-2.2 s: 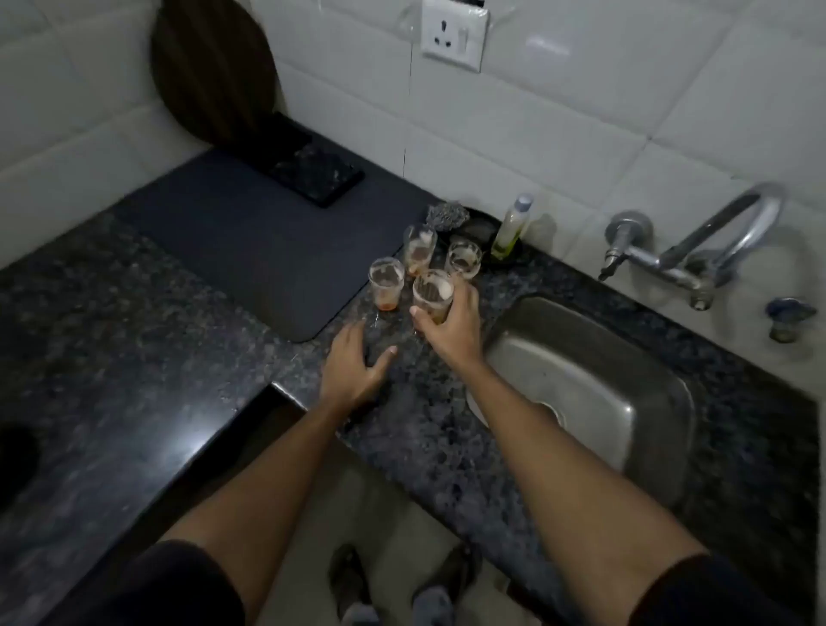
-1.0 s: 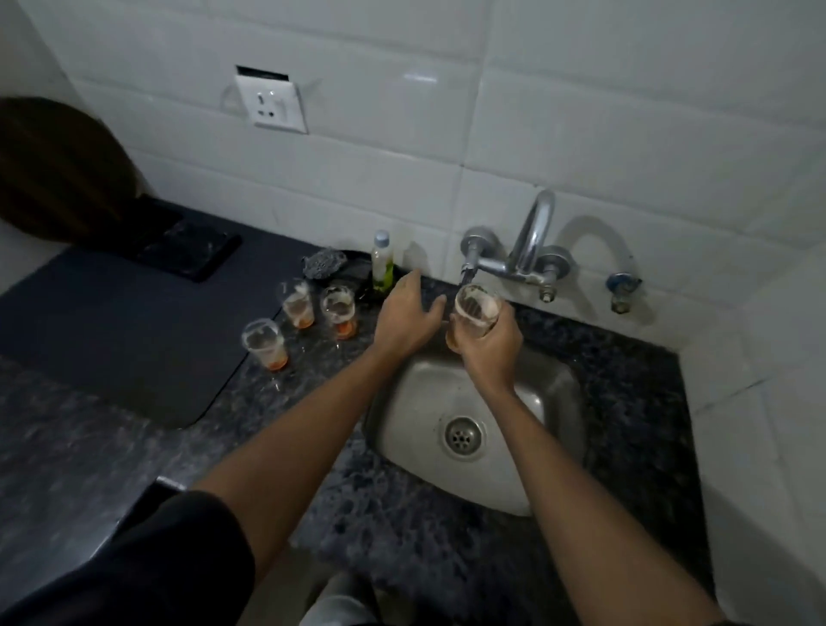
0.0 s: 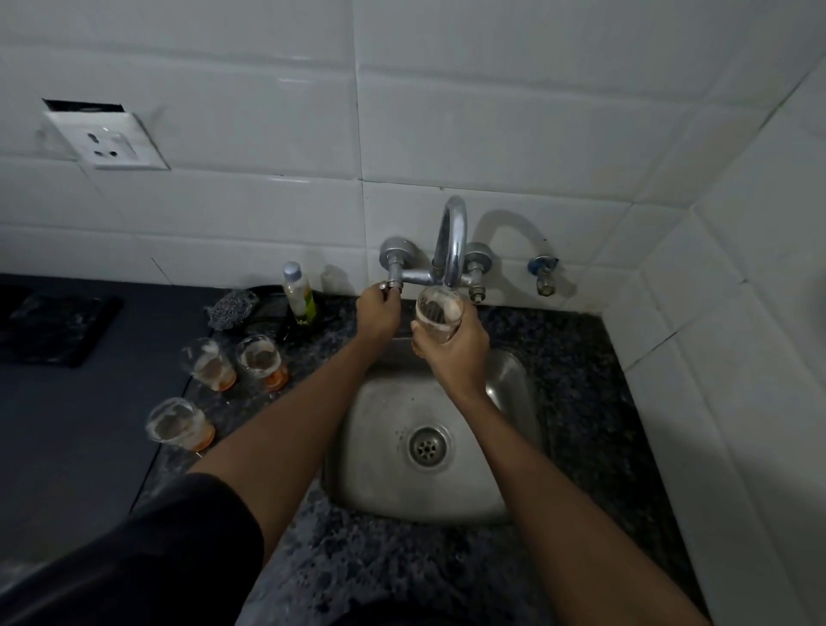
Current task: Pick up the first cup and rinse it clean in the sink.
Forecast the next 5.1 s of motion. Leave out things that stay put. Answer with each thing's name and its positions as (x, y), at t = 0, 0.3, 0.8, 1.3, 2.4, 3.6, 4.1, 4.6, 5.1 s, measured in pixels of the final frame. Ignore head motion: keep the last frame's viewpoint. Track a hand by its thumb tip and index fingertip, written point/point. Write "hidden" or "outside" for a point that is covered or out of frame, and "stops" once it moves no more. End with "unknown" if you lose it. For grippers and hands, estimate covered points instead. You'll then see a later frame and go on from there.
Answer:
clear drinking glass: (436, 318) (438, 316) (438, 318) (440, 308) (440, 314) (445, 323) (444, 326) (440, 327) (427, 336)
left hand: (393, 290)/(397, 305) (394, 288)/(396, 308) (433, 302)/(454, 306) (425, 288)/(448, 294) (433, 295)/(451, 304) (435, 310)/(452, 317) (439, 308)/(452, 316) (437, 303)/(444, 313) (424, 308)/(400, 300)
right hand: (414, 325)/(445, 300) (416, 323)/(446, 298) (428, 332)/(448, 297) (440, 330)/(439, 327) (448, 342)/(442, 330) (428, 328)/(428, 328) (432, 350)/(423, 334) (432, 354)/(422, 336) (436, 341)/(435, 341)

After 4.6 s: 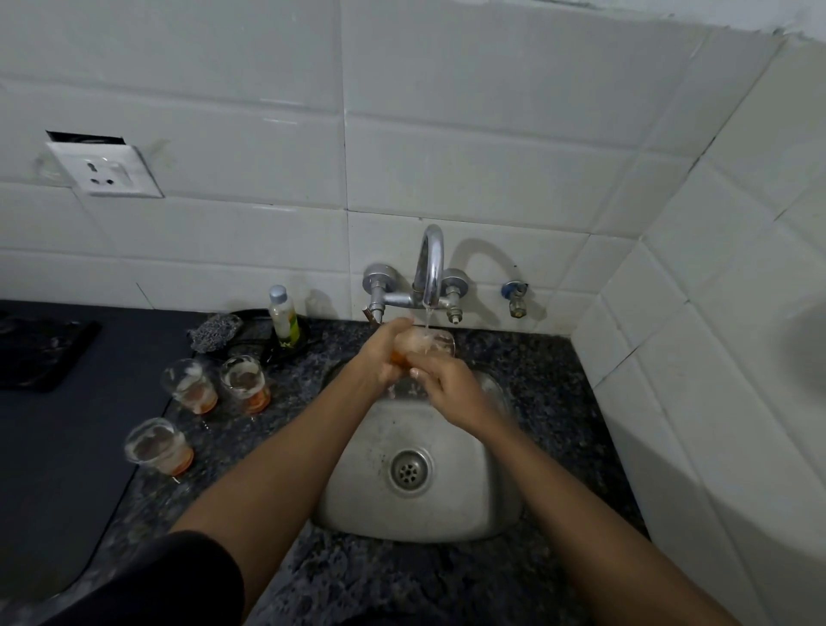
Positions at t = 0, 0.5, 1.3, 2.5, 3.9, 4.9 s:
clear drinking glass: (421, 345) (408, 353) (404, 350) (420, 345) stops
left hand: (418, 322)/(424, 332) (405, 326)/(383, 320) (404, 308)/(395, 315) (405, 309)/(416, 321) (411, 306)/(419, 319) (412, 310)/(418, 317)
right hand: (413, 370)/(404, 353) (417, 357)/(416, 358) (402, 381)/(423, 336) (412, 365)/(433, 327) (409, 372)/(424, 328) (406, 369)/(421, 329)

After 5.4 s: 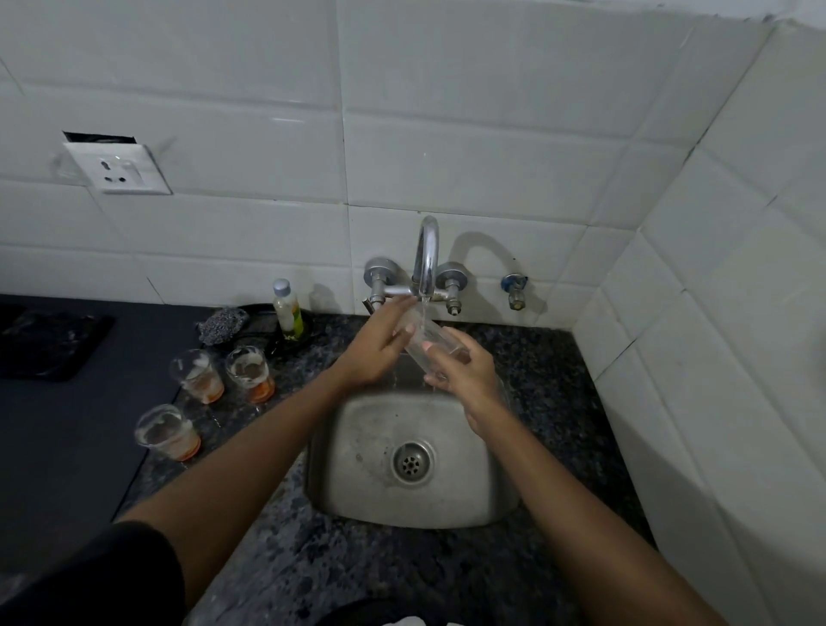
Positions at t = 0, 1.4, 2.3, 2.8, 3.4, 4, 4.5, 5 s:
clear drinking glass: (431, 343) (429, 346) (434, 349) (430, 350) (429, 350) (428, 350) (428, 349) (414, 342)
left hand: (416, 326)/(417, 300) (407, 352)/(422, 318) (402, 350)/(420, 313) (407, 352)/(422, 316) (406, 350)/(418, 316) (411, 350)/(418, 316) (417, 381)/(414, 337) (429, 372)/(418, 349)
right hand: (428, 345)/(443, 328) (421, 358)/(438, 329) (431, 352)/(440, 331) (433, 341)/(437, 331) (426, 347)/(433, 330) (423, 349)/(435, 330) (419, 356)/(438, 332) (422, 353)/(420, 341)

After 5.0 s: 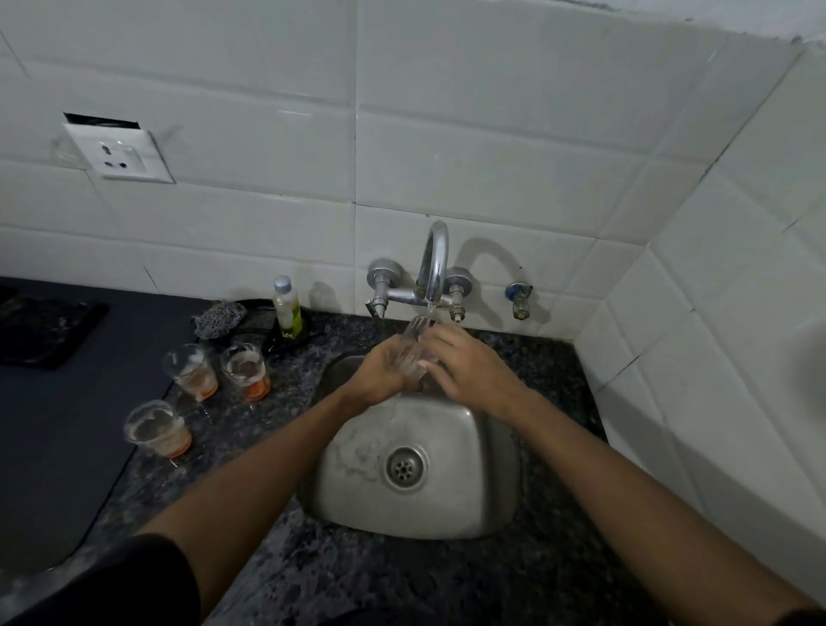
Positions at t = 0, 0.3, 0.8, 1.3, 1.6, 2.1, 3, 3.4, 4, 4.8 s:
clear drinking glass: (417, 348) (417, 351) (414, 355) (408, 358) (411, 363) (413, 362) (417, 357) (421, 360) (415, 368) (411, 363)
left hand: (430, 380)/(419, 355) (414, 385)/(423, 356) (403, 341)/(424, 341) (391, 347)/(421, 348) (394, 350)/(425, 358) (401, 340)/(432, 349) (404, 348)/(424, 355) (404, 344)/(428, 350) (409, 344)/(425, 356) (397, 344)/(421, 354)
right hand: (425, 361)/(423, 349) (434, 364)/(430, 365) (429, 371)/(417, 365) (415, 373)/(409, 359) (422, 372)/(409, 367) (428, 363)/(420, 363) (408, 385)/(409, 369) (413, 378)/(406, 354) (429, 377)/(417, 369) (420, 361)/(422, 353)

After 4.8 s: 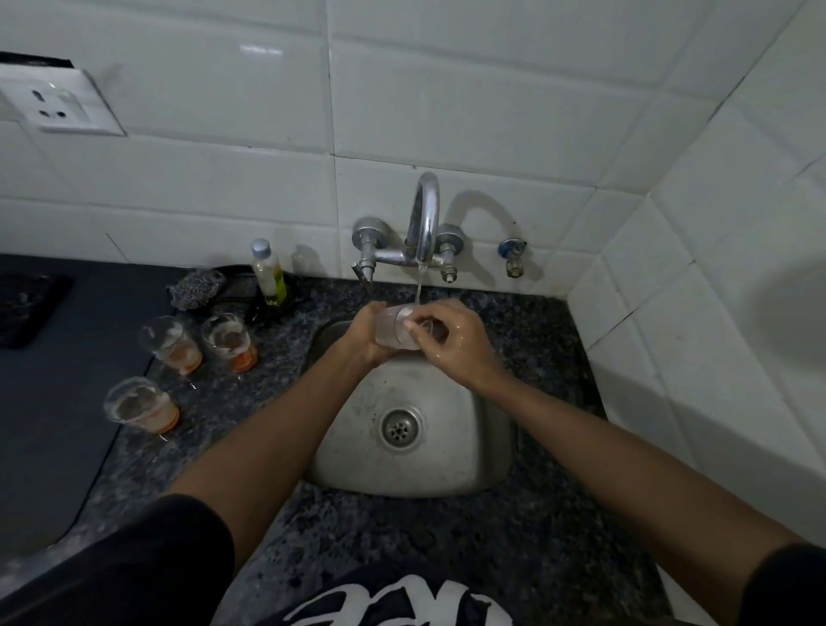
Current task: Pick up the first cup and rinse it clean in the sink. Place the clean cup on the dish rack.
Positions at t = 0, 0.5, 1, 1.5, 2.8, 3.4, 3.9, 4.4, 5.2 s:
clear drinking glass: (403, 328) (400, 339) (402, 340) (411, 328) (414, 315) (416, 319) (416, 324) (264, 299) outside
left hand: (388, 308)/(413, 318) (388, 304)/(405, 324) (380, 282)/(375, 290) (366, 270)/(363, 282) (366, 281)/(362, 281) (367, 302)/(364, 287) (373, 314)/(364, 290) (177, 345)/(160, 329) outside
right hand: (412, 326)/(414, 317) (388, 338)/(401, 340) (388, 341)/(394, 348) (397, 349)/(415, 335) (391, 333)/(416, 297) (391, 340)/(419, 298) (393, 344)/(420, 306) (234, 327)/(265, 283) outside

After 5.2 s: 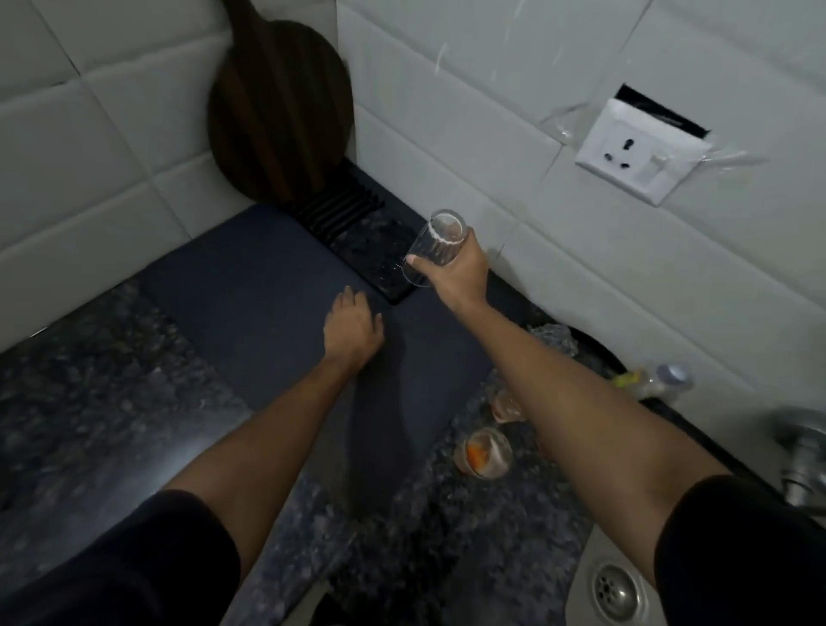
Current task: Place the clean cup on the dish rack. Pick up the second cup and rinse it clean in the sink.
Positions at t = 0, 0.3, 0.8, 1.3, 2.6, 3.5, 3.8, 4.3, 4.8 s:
clear drinking glass: (434, 248) (417, 225) (405, 217) stops
clear drinking glass: (483, 453) (483, 453) (483, 453) (483, 453) (619, 545) outside outside outside outside
metal tap handle: (796, 493) (796, 493) (796, 493) (796, 493) (796, 493) outside (825, 500) outside outside
left hand: (377, 316)/(357, 297) (371, 293)/(340, 269) (371, 292)/(340, 268) (374, 303)/(343, 279) (545, 536)/(538, 506) outside/(796, 495) (825, 493)/(785, 500) (819, 494)/(777, 499) outside
right hand: (406, 261)/(442, 236) (392, 237)/(421, 213) (384, 234)/(408, 211) (418, 244)/(454, 219) (605, 566)/(641, 519) outside outside outside outside

